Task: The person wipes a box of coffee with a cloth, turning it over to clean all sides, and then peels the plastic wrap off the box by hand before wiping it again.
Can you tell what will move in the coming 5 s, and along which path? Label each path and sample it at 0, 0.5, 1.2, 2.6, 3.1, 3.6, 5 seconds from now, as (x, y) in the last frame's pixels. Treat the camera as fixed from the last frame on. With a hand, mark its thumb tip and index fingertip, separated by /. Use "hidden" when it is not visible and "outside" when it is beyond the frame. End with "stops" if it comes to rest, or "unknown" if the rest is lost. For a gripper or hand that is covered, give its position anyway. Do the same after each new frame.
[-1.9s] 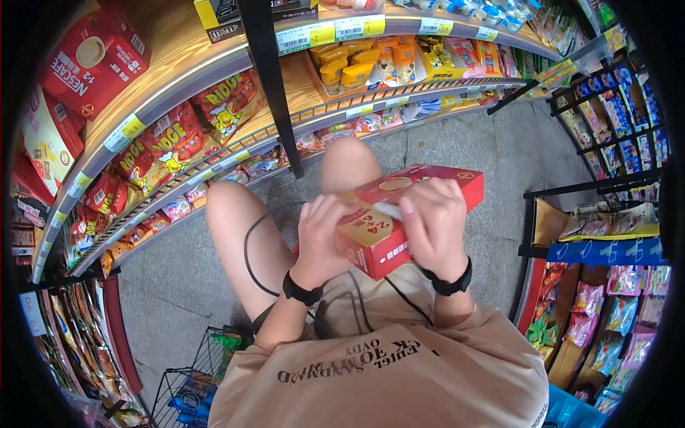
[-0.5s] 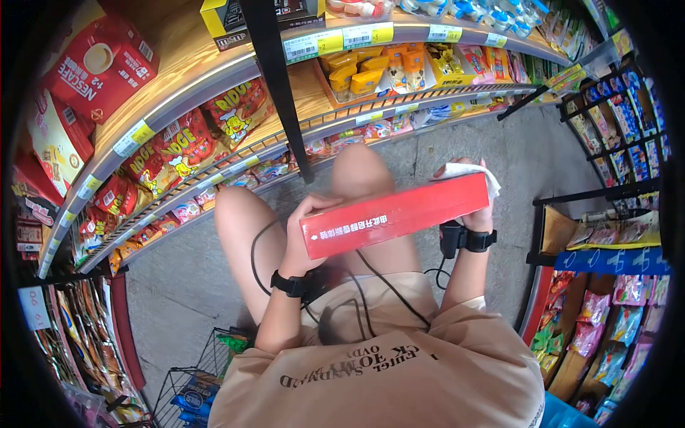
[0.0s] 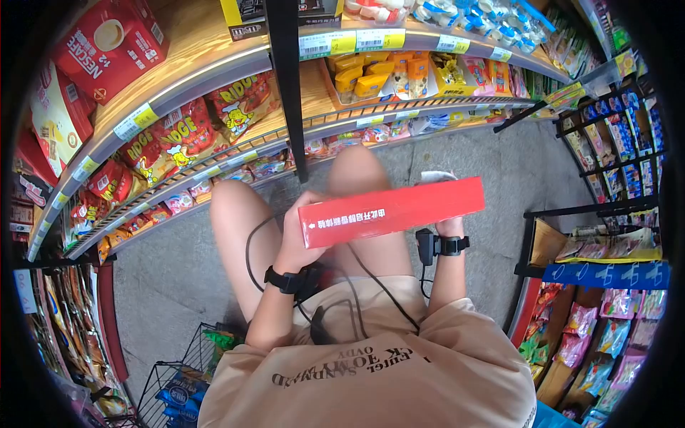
red Nescafe coffee box: (392, 211) (388, 210) (376, 208) (352, 175) (399, 177) (377, 213) (356, 184)
white wiping cloth: (437, 177) (433, 176) (451, 174) (412, 227) (419, 206) (429, 175) hidden
left hand: (343, 229)/(331, 205) (339, 233)/(329, 206) (325, 238)/(309, 201) (307, 241)/(297, 199) (346, 244)/(336, 203) (352, 242)/(345, 211) (347, 232)/(340, 209)
right hand: (449, 180)/(430, 174) (446, 181)/(429, 176) (468, 188)/(453, 174) (439, 191)/(414, 171) (499, 206)/(478, 166) (414, 248)/(438, 173) (409, 221)/(406, 170)

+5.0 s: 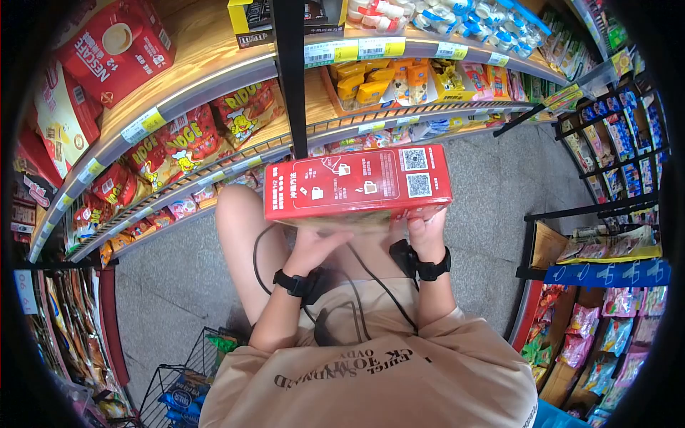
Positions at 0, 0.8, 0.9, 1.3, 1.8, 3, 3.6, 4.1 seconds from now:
red Nescafe coffee box: (360, 187) (361, 188) (360, 188) (361, 188) (362, 188) (361, 186) (365, 226) (382, 211)
white wiping cloth: hidden hidden hidden hidden hidden hidden (417, 188) (421, 210)
left hand: (351, 235)/(344, 212) (351, 234)/(344, 210) (351, 234)/(345, 212) (350, 238)/(344, 209) (350, 238)/(343, 207) (350, 233)/(343, 212) (350, 238)/(337, 202) (351, 237)/(318, 185)
right hand: (412, 222)/(408, 173) (412, 223)/(409, 173) (412, 222)/(409, 174) (413, 221)/(409, 174) (413, 222)/(409, 173) (415, 221)/(410, 172) (412, 205)/(423, 193) (389, 235)/(425, 193)

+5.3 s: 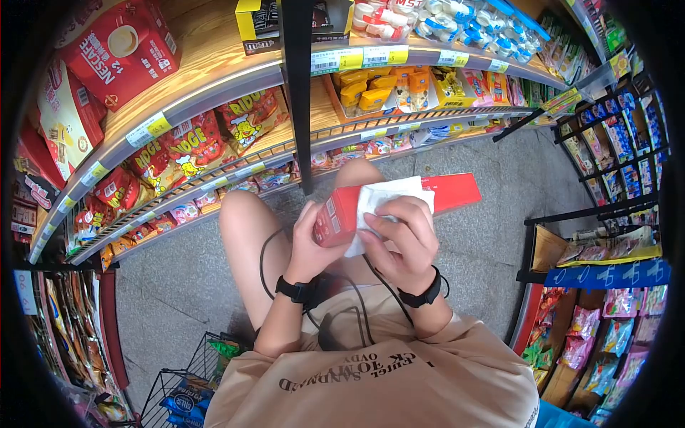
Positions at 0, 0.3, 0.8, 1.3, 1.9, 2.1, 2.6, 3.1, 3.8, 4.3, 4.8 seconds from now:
red Nescafe coffee box: (398, 203) (396, 201) (392, 203) (390, 200) (385, 197) (386, 196) (375, 192) (368, 194) (359, 193) (360, 189) (357, 195)
white wiping cloth: (387, 203) (386, 194) (436, 188) (438, 183) (396, 184) (424, 175) (388, 172) (342, 185) (355, 199) (323, 217) (401, 169)
left hand: (353, 237)/(337, 210) (354, 240)/(335, 210) (357, 242)/(335, 208) (359, 242)/(335, 203) (355, 239)/(334, 198) (354, 239)/(333, 198) (353, 244)/(327, 190) (334, 236)/(313, 190) (319, 219)/(312, 193) (308, 209)/(311, 194) (325, 224)/(310, 192)
right hand: (359, 238)/(367, 218) (357, 234)/(355, 202) (421, 212)/(427, 187) (421, 206)/(430, 183) (378, 211)/(385, 180) (412, 191)/(419, 166) (358, 208)/(385, 152) (332, 227)/(329, 176) (348, 230)/(353, 183) (320, 255)/(311, 207) (378, 186)/(396, 152)

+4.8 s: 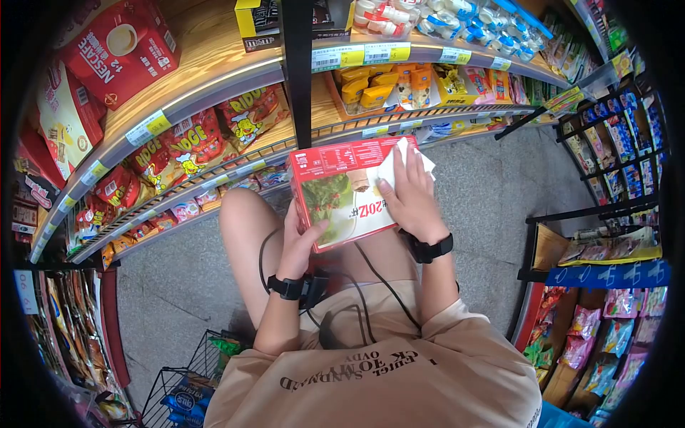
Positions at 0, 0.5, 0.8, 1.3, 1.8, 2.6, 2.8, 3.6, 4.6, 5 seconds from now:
red Nescafe coffee box: (359, 193) (370, 198) (385, 201) (385, 212) (394, 228) (394, 221) (390, 226) (428, 237) (442, 214) (439, 214)
white wiping cloth: (402, 167) (339, 174) (354, 196) (429, 189) (414, 221) (416, 212) (448, 214) hidden (527, 213) (533, 179)
left hand: (326, 222)/(311, 190) (339, 245)/(316, 191) (346, 259)/(328, 195) (349, 266)/(340, 206) (347, 270)/(345, 224) (353, 263)/(348, 218) (362, 266)/(353, 222) (421, 280)/(377, 209) (399, 247)/(382, 213) (401, 248)/(384, 215)
right hand: (379, 184)/(398, 150) (328, 220)/(326, 162) (346, 207)/(338, 173) (439, 175)/(427, 167) (403, 217)/(415, 206) (409, 206)/(415, 197) (453, 203)/(440, 198) (485, 216)/(449, 202) (555, 224)/(535, 174) (520, 202)/(502, 169)

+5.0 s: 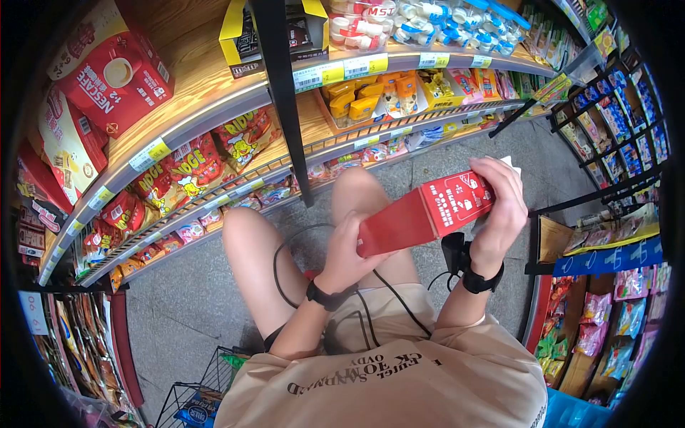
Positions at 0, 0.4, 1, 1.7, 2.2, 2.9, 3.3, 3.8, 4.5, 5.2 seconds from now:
red Nescafe coffee box: (428, 215) (439, 218) (433, 223) (428, 227) (426, 219) (402, 218) (393, 206) (393, 203) (399, 212) (394, 206)
white wiping cloth: (511, 170) (505, 172) (494, 193) (481, 187) (493, 171) (487, 174) (473, 165) (484, 170) (407, 183) (443, 159)
left hand: (395, 252)/(375, 221) (394, 252)/(381, 220) (393, 252)/(381, 221) (391, 253)/(381, 222) (381, 254)/(370, 225) (355, 249)/(327, 212) (351, 236)/(317, 199) (356, 242)/(327, 209) (366, 239)/(347, 216) (367, 239)/(345, 211)
right hand: (498, 193)/(481, 165) (512, 175)/(502, 169) (478, 211)/(490, 200) (486, 206)/(479, 189) (513, 184)/(491, 168) (506, 187)/(489, 179) (485, 177)/(473, 168) (488, 175)/(481, 174) (387, 206)/(397, 214) (437, 158)/(446, 174)

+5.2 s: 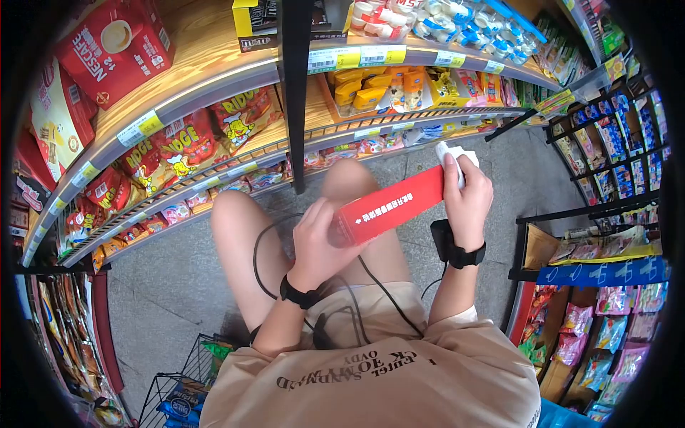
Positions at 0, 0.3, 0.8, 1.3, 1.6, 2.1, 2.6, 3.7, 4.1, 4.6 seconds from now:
red Nescafe coffee box: (400, 204) (401, 202) (407, 199) (395, 203) (399, 208) (409, 199) (397, 209) (402, 209) (416, 199) (400, 212)
white wiping cloth: (454, 160) (419, 166) (379, 185) (439, 162) (443, 166) (359, 198) (451, 163) (445, 173) (380, 191) (448, 166)
left hand: (369, 236)/(349, 205) (367, 239)/(350, 208) (362, 239)/(347, 208) (357, 241)/(345, 203) (364, 241)/(352, 209) (355, 241)/(351, 212) (357, 241)/(345, 213) (351, 241)/(345, 213) (364, 241)/(353, 213) (363, 241)/(351, 212)
right hand: (449, 160)/(455, 176) (412, 167)/(423, 184) (363, 203)/(379, 215) (436, 162)/(441, 177) (443, 164)/(445, 180) (345, 223)/(365, 231) (453, 161)/(454, 176) (440, 175)/(444, 190) (363, 210)/(377, 217) (451, 165)/(452, 182)

